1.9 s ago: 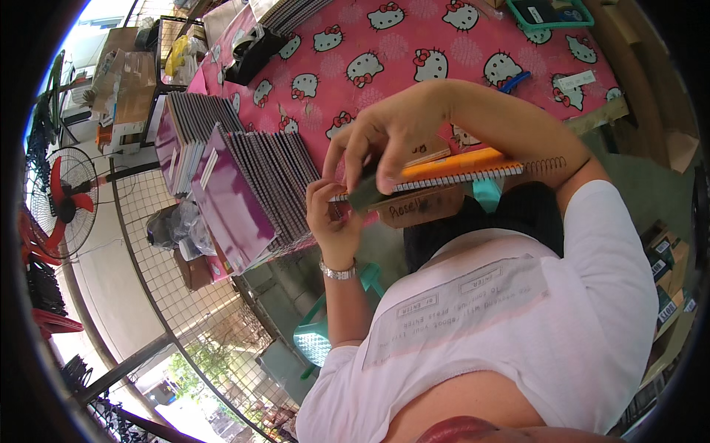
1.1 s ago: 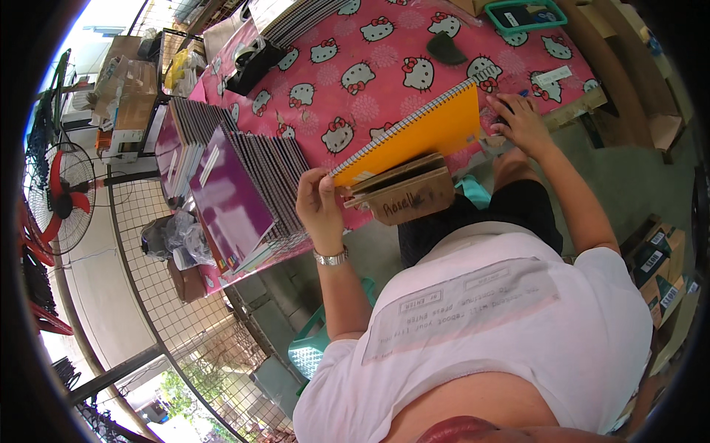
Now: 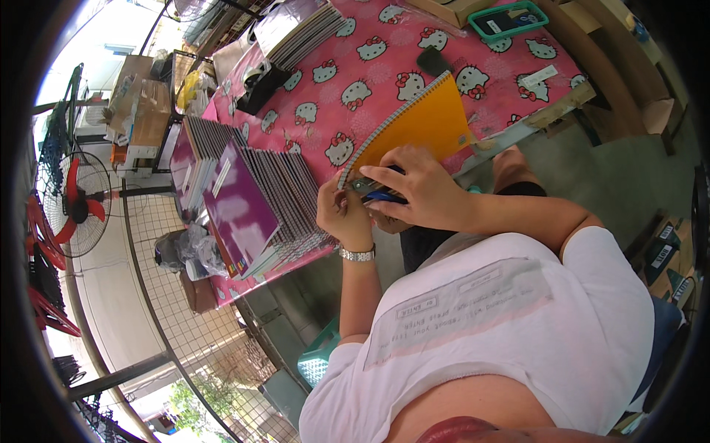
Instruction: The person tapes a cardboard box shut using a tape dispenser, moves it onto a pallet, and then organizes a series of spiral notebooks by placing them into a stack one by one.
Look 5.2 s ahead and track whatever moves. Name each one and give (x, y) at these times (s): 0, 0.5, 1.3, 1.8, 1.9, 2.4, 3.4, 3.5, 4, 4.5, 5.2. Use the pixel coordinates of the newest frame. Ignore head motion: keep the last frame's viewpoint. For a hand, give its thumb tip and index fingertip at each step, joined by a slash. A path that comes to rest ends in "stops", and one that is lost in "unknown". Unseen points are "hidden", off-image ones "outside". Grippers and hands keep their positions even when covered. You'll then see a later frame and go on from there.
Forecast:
orange spiral notebook: (422, 125) (423, 125) (421, 122) (420, 124) (422, 123) (423, 124) (143, 176) (157, 194) (132, 223) (231, 219) (260, 259)
purple spiral notebook: (240, 206) (240, 206) (240, 206) (240, 206) (240, 206) (240, 206) (240, 206) (240, 206) (236, 204) (222, 184) (234, 214)
blue-handled cutting pliers: (377, 189) (383, 179) (393, 172) (382, 183) (385, 181) (392, 179) (526, 69) (529, 61) (270, 179) (151, 184) (327, 165)
cardboard holder marked Roselle: (393, 219) (393, 219) (393, 219) (393, 219) (393, 219) (393, 219) (503, 90) (505, 82) (516, 77) stops
left hand: (342, 185)/(341, 175) (344, 179)/(338, 172) (332, 175)/(329, 166) (339, 179)/(340, 157) (339, 179)/(341, 157) (347, 177)/(345, 157) (148, 266)/(148, 264) (158, 269)/(158, 267) (123, 284)/(123, 282) (233, 270)/(230, 271) (222, 292)/(222, 273)
right hand: (383, 206)/(368, 173) (376, 200)/(368, 177) (377, 200)/(370, 167) (377, 197)/(373, 166) (377, 198)/(375, 169) (375, 194)/(371, 188) (524, 82)/(526, 58) (527, 68)/(528, 44) (267, 184)/(282, 168) (198, 175)/(199, 157) (352, 149)/(352, 130)

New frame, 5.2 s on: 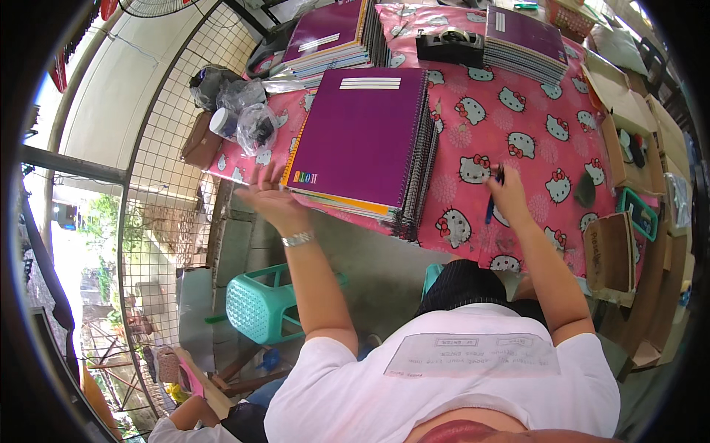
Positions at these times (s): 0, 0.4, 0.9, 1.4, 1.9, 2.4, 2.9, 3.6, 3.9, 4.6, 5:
blue-handled cutting pliers: (494, 193) (477, 209) (475, 209) (470, 181) (415, 197) (409, 202) (401, 205) (402, 206) (409, 200) (409, 200) (400, 210)
left hand: (246, 183)/(259, 162) (253, 148)/(262, 148) (245, 157)/(248, 156) (337, 235)/(338, 232) (382, 216)/(374, 220) (378, 217)/(372, 219) (375, 217)/(373, 220) (380, 219)/(376, 226) (374, 223)/(372, 225) (376, 223)/(374, 224) (385, 222)/(380, 222)
right hand: (483, 181)/(493, 167) (467, 223)/(479, 190) (467, 222)/(481, 189) (468, 198)/(462, 179) (430, 188)/(418, 179) (429, 193)/(420, 180) (422, 194)/(426, 191) (423, 195)/(426, 194) (427, 190)/(428, 186) (425, 189)/(428, 186) (422, 204)/(425, 200)

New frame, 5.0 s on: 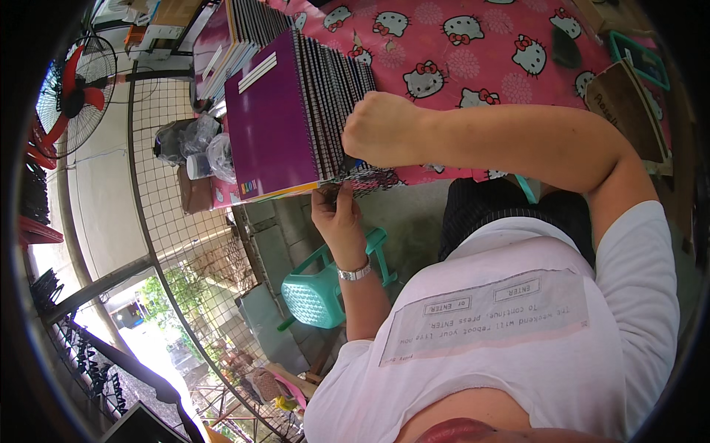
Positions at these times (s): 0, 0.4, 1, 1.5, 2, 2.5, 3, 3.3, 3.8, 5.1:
blue-handled cutting pliers: (353, 165) (361, 153) (365, 149) (363, 154) (364, 164) (365, 162) (371, 153) (374, 162) (374, 161) (385, 159)
bunch of black spiral wire offcuts: (330, 195) (343, 205) (338, 201) (337, 196) (341, 193) (344, 191) (347, 190) (350, 187) (353, 185) (359, 183)
left hand: (345, 183)/(341, 185) (343, 189)/(340, 187) (345, 190)/(341, 189) (347, 187)/(347, 191) (356, 184)/(352, 185) (360, 182)/(354, 186) (358, 184)/(354, 186) (366, 177)/(360, 180) (368, 176)/(362, 176) (379, 170)/(360, 170)
right hand: (372, 148)/(374, 142) (367, 135)/(366, 129) (370, 131)/(371, 127) (376, 137)/(379, 132) (381, 148)/(384, 144) (378, 146)/(382, 141) (383, 137)/(381, 131) (389, 146)/(390, 143) (387, 143)/(391, 140) (399, 146)/(405, 144)

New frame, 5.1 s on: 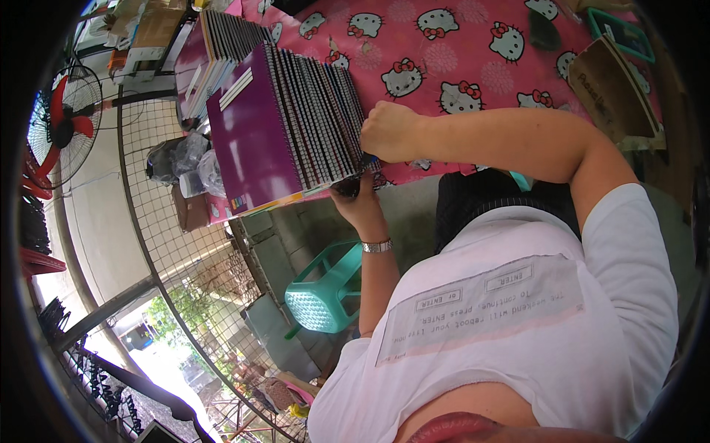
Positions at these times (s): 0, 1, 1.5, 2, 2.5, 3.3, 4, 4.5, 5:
blue-handled cutting pliers: (371, 162) (374, 161) (378, 155) (381, 157) (383, 162) (385, 157) (384, 161) (385, 158) (401, 147)
bunch of black spiral wire offcuts: (347, 187) (350, 190) (351, 191) (348, 195) (358, 188) (361, 187) (366, 184) (368, 185) (372, 188)
left hand: (366, 173)/(348, 175) (364, 181)/(354, 181) (369, 181)/(357, 181) (366, 185)/(355, 185) (375, 180)/(362, 180) (379, 180)/(366, 179) (385, 177)/(368, 175) (385, 175)/(367, 175) (387, 180)/(371, 180)
right hand: (384, 147)/(389, 144) (378, 145)/(381, 140) (384, 141)/(386, 136) (388, 144)/(391, 141) (395, 152)/(398, 149) (388, 144)/(389, 139) (394, 151)/(394, 145) (395, 146)/(391, 137) (416, 144)/(408, 135)

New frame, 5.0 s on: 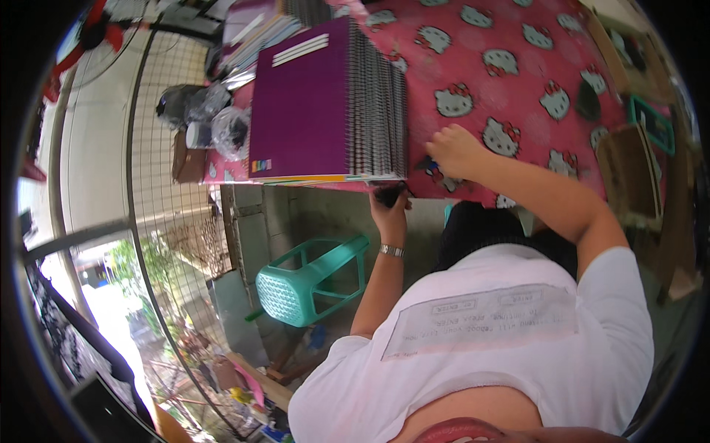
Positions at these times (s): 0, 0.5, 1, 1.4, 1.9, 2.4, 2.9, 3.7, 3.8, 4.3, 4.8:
blue-handled cutting pliers: (428, 164) (457, 155) (461, 151) (402, 171) (390, 167) (393, 166) (388, 162) (403, 180) (404, 162) (397, 162) (402, 167)
bunch of black spiral wire offcuts: (388, 195) (235, 174) (225, 139) hidden hidden hidden hidden hidden hidden hidden hidden
left hand: (404, 191)/(389, 186) (229, 161)/(229, 159) (238, 142)/(243, 143) (280, 116)/(265, 105) (362, 132)/(351, 116) (358, 142)/(348, 119) (355, 142)/(348, 119) stops
right hand: (443, 166)/(439, 154) (467, 158)/(462, 139) (467, 154)/(464, 132) (412, 184)/(395, 149) (396, 184)/(382, 157) (399, 182)/(386, 154) (399, 182)/(385, 154) (392, 178)/(390, 177) (393, 177)/(390, 171) (400, 178)/(389, 156) (396, 180)/(388, 158)

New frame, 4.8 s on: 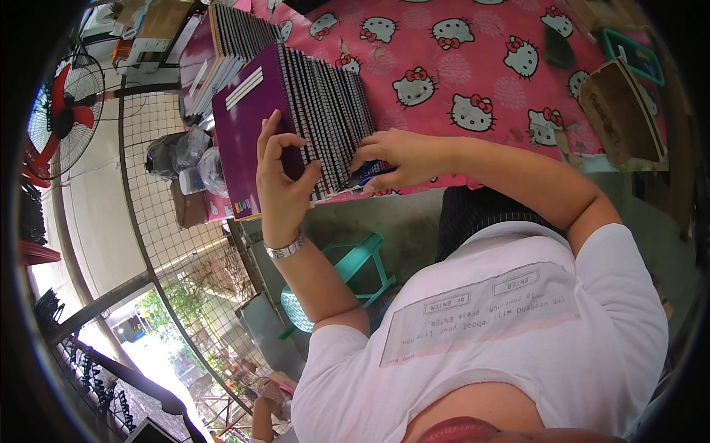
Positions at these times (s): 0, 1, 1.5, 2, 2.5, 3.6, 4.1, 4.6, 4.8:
blue-handled cutting pliers: (372, 174) (379, 170) (381, 170) (380, 166) (381, 163) (393, 159) stops
right hand: (367, 189)/(356, 168) (373, 183)/(369, 165) (374, 180)/(368, 161) (381, 178)/(376, 164) (384, 179)/(380, 170) (398, 178)/(382, 161) (396, 177)/(387, 166) (394, 178)/(383, 163) (390, 184)/(393, 178)

